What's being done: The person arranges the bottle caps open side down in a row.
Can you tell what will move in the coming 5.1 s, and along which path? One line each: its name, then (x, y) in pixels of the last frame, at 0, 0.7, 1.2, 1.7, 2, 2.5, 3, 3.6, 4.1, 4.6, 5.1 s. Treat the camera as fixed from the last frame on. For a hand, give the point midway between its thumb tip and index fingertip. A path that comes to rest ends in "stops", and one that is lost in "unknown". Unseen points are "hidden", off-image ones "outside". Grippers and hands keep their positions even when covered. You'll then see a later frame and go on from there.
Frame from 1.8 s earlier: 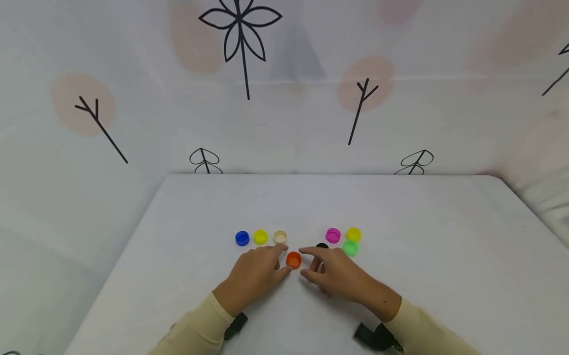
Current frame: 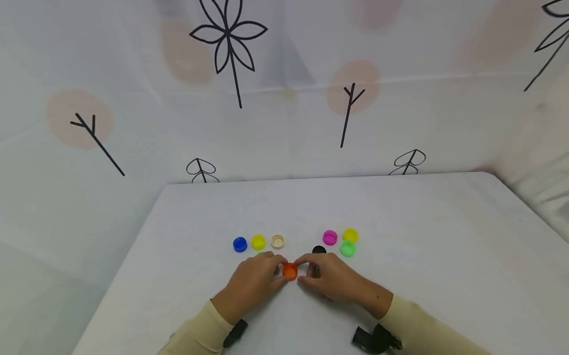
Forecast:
orange bottle cap: (290, 271) (290, 273) (291, 273) (291, 269) (291, 268) (291, 267) (294, 264) (292, 266) (289, 270) (283, 280) (276, 278)
left hand: (295, 274) (296, 276) (298, 277) (297, 274) (297, 273) (297, 272) (299, 268) (297, 270) (293, 274) (291, 285) (283, 283)
right hand: (304, 276) (303, 276) (303, 276) (301, 274) (301, 274) (299, 273) (301, 269) (300, 267) (297, 274) (295, 285) (288, 282)

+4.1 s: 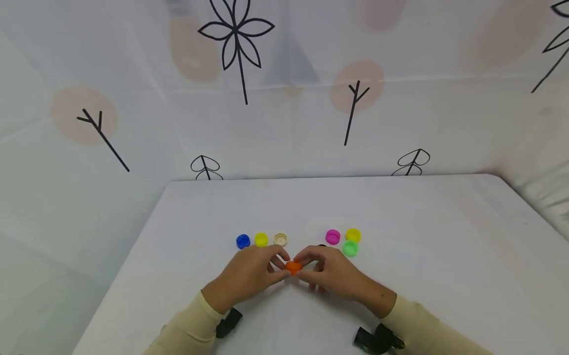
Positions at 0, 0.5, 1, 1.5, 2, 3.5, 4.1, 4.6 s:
orange bottle cap: (293, 267) (287, 277) (280, 275) stops
green bottle cap: (264, 253) (264, 253) (264, 253) (264, 253) (264, 253) (266, 254) (273, 242) (277, 241)
left hand: (297, 271) (295, 282) (287, 281) (286, 280) (276, 260) (273, 258) (280, 248) (283, 246)
right hand: (301, 271) (299, 282) (291, 279) (292, 278) (296, 267) (281, 259) (287, 242) (288, 239)

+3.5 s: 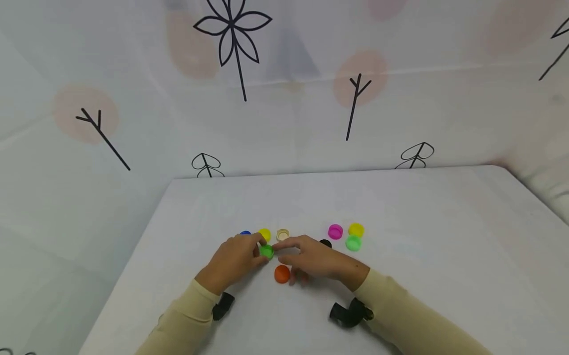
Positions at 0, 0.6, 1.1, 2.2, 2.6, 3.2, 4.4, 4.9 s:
green bottle cap: (267, 251) (273, 239) (278, 239) (281, 239) (285, 240) (287, 242) (296, 263) (298, 271)
left hand: (274, 255) (281, 245) (284, 243) (288, 240) (290, 244) (292, 248) (300, 269) (301, 275)
right hand: (282, 256) (288, 239) (288, 237) (292, 242) (294, 243) (296, 245) (306, 268) (307, 277)

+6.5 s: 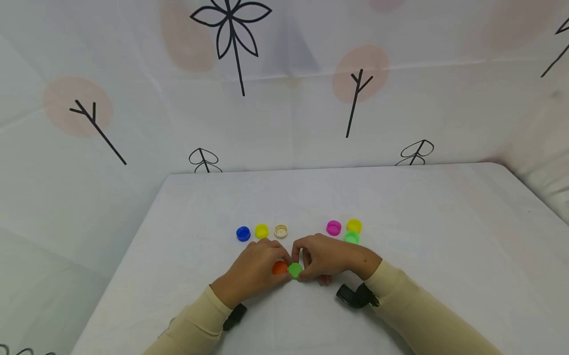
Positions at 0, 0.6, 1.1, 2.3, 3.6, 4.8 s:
blue bottle cap: (243, 234) (243, 234) (243, 234) (246, 231) (260, 225) (268, 218)
left hand: (299, 272) (289, 253) (267, 232) (255, 236) (266, 228) (273, 225)
right hand: (305, 274) (305, 266) (299, 247) (269, 233) (271, 228) (276, 221)

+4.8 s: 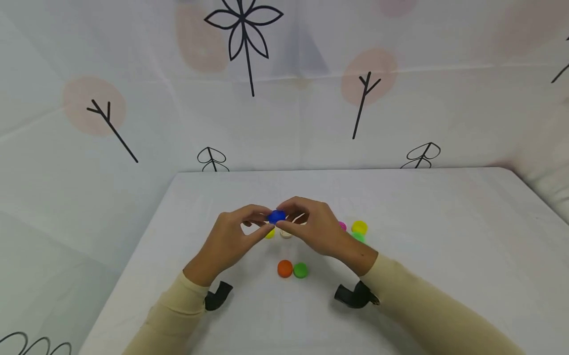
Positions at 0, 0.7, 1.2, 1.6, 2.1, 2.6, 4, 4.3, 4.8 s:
blue bottle cap: (277, 216) (314, 237) (315, 253) (315, 259) (316, 267) (316, 267) (319, 271) stops
left hand: (281, 223) (320, 240) (322, 257) (320, 263) (321, 269) (321, 271) (273, 230) stops
right hand: (284, 220) (322, 240) (324, 258) (324, 264) (325, 269) (326, 271) (292, 234) (285, 231) (276, 235)

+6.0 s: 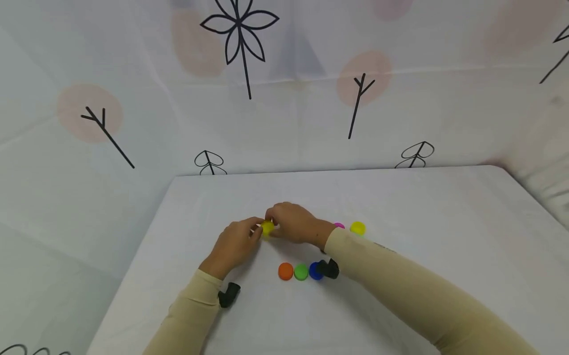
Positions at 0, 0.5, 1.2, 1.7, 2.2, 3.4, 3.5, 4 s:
yellow bottle cap: (268, 228) (277, 217) (294, 225) (314, 237) (333, 246) (337, 264) (336, 265) (333, 268)
left hand: (271, 228) (279, 217) (298, 229) (318, 241) (338, 246) (341, 265) (340, 265) (337, 269)
right hand: (275, 231) (284, 222) (303, 223) (323, 239) (341, 249) (345, 267) (344, 268) (342, 271)

